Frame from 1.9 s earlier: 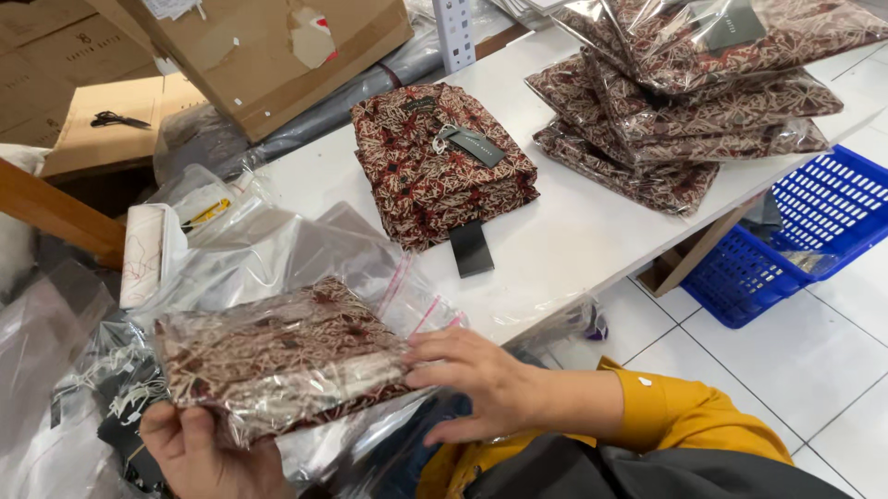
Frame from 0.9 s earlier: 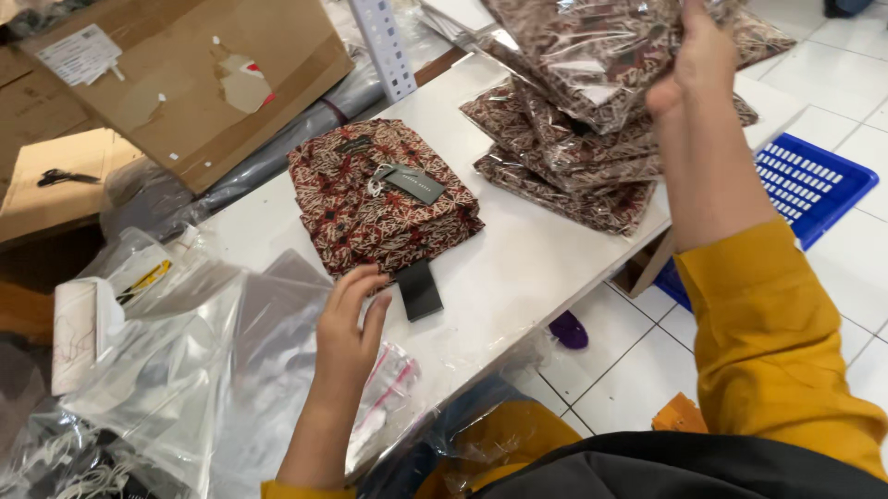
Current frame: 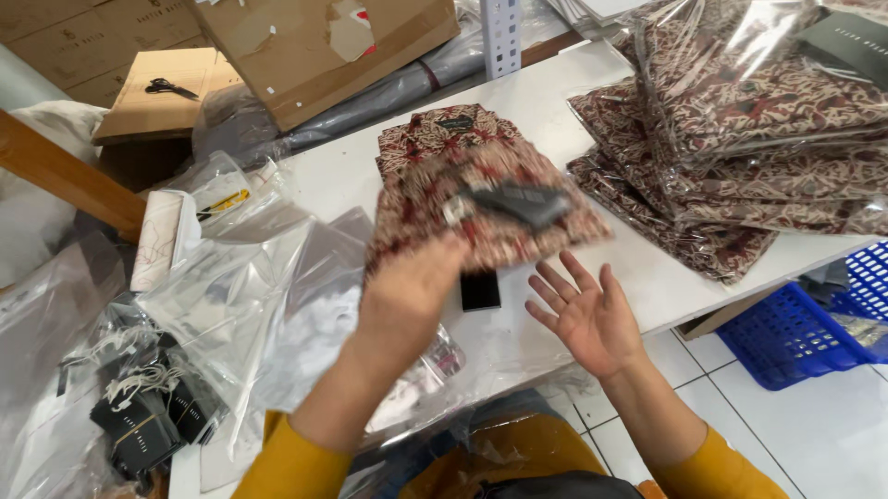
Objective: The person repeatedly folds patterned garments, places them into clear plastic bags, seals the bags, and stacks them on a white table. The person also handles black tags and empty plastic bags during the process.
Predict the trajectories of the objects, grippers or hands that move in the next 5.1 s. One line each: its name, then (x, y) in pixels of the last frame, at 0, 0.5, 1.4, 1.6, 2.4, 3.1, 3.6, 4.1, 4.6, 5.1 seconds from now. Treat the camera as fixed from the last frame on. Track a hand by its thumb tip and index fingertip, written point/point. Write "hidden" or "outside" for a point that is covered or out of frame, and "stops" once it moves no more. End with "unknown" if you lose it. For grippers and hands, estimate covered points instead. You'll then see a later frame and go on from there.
folded batik shirt with black tag: (479, 215) (499, 292) (497, 322) (467, 324) outside outside outside (406, 498) (415, 456) outside
clear plastic bag with pink seal: hidden hidden hidden hidden (257, 373) (257, 373) (257, 373) (257, 373) (257, 373) (285, 366)
left hand: (440, 280)/(460, 252) (424, 330)/(402, 299) (483, 359)/(462, 316) (488, 362)/(474, 344) outside outside outside outside outside/(353, 489) outside
right hand: (606, 263)/(563, 252) (603, 354)/(581, 318) (546, 389)/(534, 347) (512, 420)/(480, 384) (354, 363)/(347, 351) (361, 371)/(354, 356) (341, 346)/(339, 340) (317, 326)/(309, 298) (308, 364)/(261, 337) (299, 298)/(290, 289)

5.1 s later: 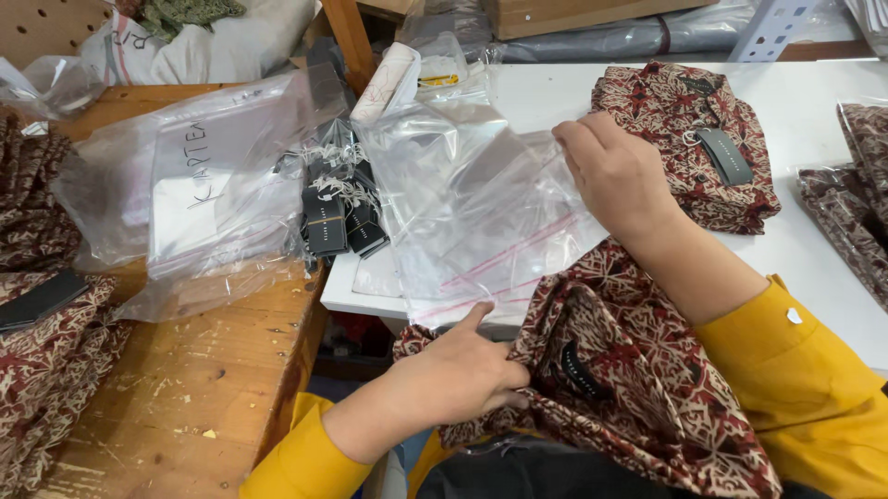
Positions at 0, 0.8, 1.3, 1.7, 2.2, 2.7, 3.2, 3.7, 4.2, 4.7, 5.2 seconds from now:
folded batik shirt with black tag: (604, 374) (509, 332) (462, 293) (460, 264) (475, 249) (490, 227) (507, 247) (531, 328) (526, 199) (530, 188) (521, 254)
clear plastic bag with pink seal: (506, 208) (482, 198) (490, 188) (470, 181) (472, 159) (494, 159) (503, 178) (526, 283) (525, 193) (522, 159) (500, 226)
left hand: (514, 400)/(502, 390) (464, 371)/(442, 364) (458, 309)/(439, 315) (462, 280)/(447, 290) (474, 265)/(457, 276) (469, 254)/(455, 233) (433, 227)/(432, 221) (443, 384)/(436, 368) (373, 173)/(372, 163) (349, 132)/(335, 122) (348, 115)/(341, 111)
right hand: (564, 147)/(560, 136) (525, 231)/(511, 214) (512, 270)/(482, 243) (508, 276)/(493, 260) (536, 231)/(544, 206) (558, 236)/(552, 227) (579, 248)/(584, 227) (631, 366)/(625, 347) (647, 156)/(637, 128) (715, 62)/(700, 54) (648, 54)/(633, 51)

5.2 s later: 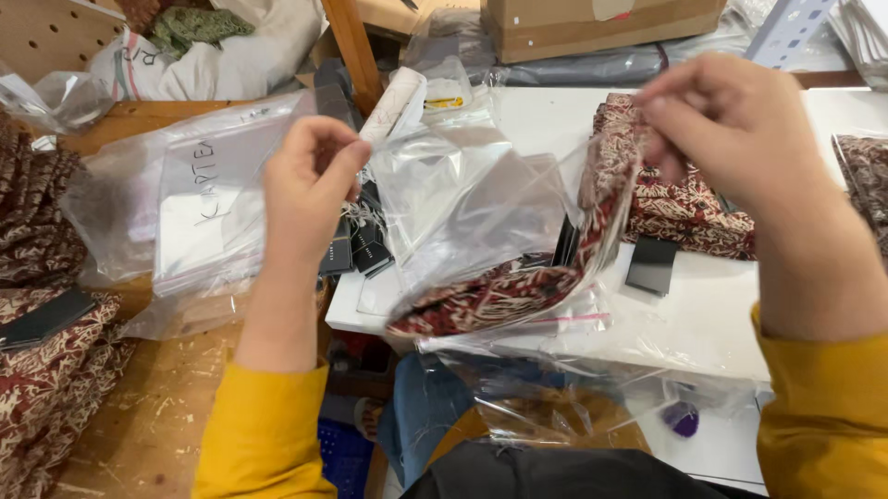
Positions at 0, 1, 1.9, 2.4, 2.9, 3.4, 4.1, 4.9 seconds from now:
folded batik shirt with black tag: (527, 277) (479, 230) (474, 235) (487, 228) (524, 187) (503, 217) stops
clear plastic bag with pink seal: (506, 249) (482, 233) (477, 239) (490, 231) (527, 195) (505, 225) stops
left hand: (368, 143)/(360, 139) (437, 279)/(428, 264) (460, 295)/(432, 264) (456, 282)/(458, 258) (431, 270)/(428, 250) (511, 322)/(510, 318) (492, 317)/(499, 307) (481, 315)/(487, 305)
right hand: (647, 97)/(633, 94) (581, 203)/(581, 194) (534, 223)/(538, 193) (473, 277)/(486, 256) (599, 174)/(597, 169) (517, 293)/(495, 252) stops

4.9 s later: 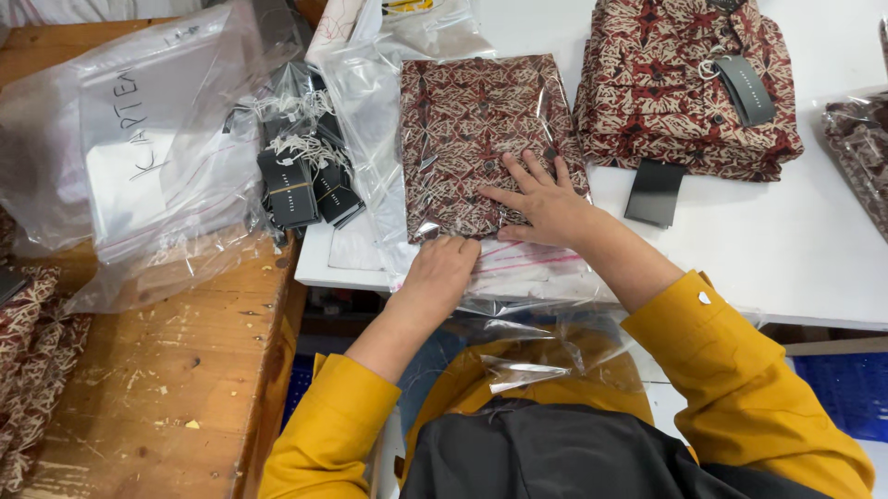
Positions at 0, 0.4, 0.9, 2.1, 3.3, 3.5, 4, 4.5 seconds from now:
folded batik shirt with black tag: (488, 147) (489, 148) (490, 145) (490, 153) (493, 154) (513, 87) (508, 228) (493, 184)
clear plastic bag with pink seal: (490, 159) (490, 160) (492, 157) (492, 164) (493, 159) (513, 87) (508, 209) (493, 188)
left hand: (469, 272)/(475, 261) (472, 277)/(482, 263) (506, 331)/(516, 317) (501, 360)/(514, 354) (404, 217)/(402, 212) (361, 83)/(364, 80) outside (372, 213)/(375, 216)
right hand: (501, 241)/(480, 191) (501, 241)/(480, 189) (501, 238)/(482, 188) (502, 240)/(483, 189) (599, 233)/(599, 222) (668, 74)/(671, 67) outside (601, 158)/(623, 172)

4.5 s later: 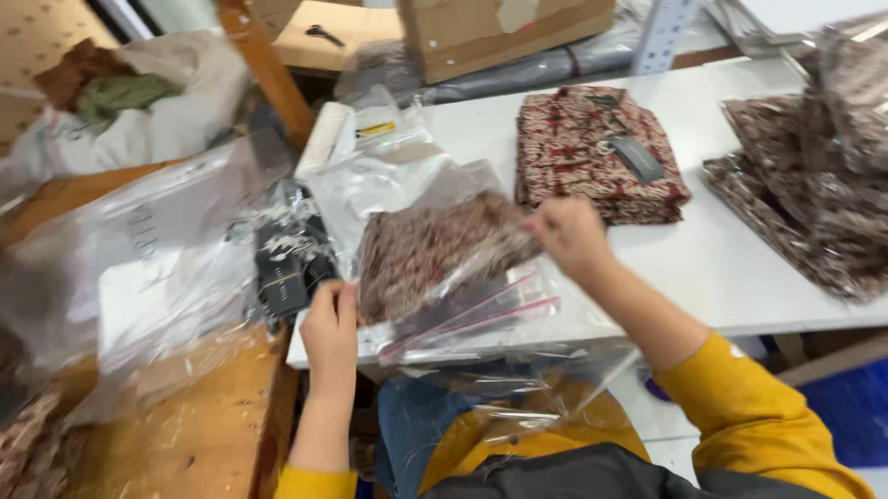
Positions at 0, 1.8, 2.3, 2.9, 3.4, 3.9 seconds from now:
folded batik shirt with black tag: (444, 254) hidden outside hidden hidden hidden
clear plastic bag with pink seal: (444, 256) hidden outside hidden hidden hidden
left hand: (347, 288)/(350, 292) (441, 362)/(428, 324) (430, 368)/(421, 330) (405, 429)/(400, 414) outside (381, 356)/(357, 331)

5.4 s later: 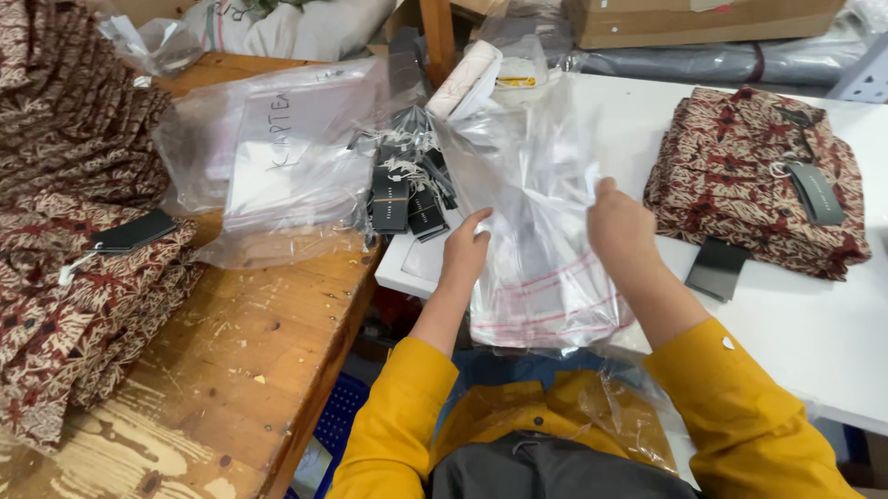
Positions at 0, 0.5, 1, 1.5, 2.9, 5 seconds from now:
bunch of empty clear plastic bags: (538, 229) (543, 249) (553, 253) (519, 250) (190, 42) (281, 96)
stack of folded batik shirts: (756, 180) (756, 180) (756, 180) (756, 180) (756, 180) (579, 95)
left hand: (488, 231)/(489, 200) (472, 234)/(435, 195) (485, 221)/(483, 195) (486, 226)/(480, 216) (182, 72)/(183, 72) (519, 128)/(508, 134)
right hand: (595, 204)/(606, 194) (616, 215)/(637, 204) (593, 211)/(600, 199) (520, 260)/(509, 245) (333, 177)/(326, 162) unknown

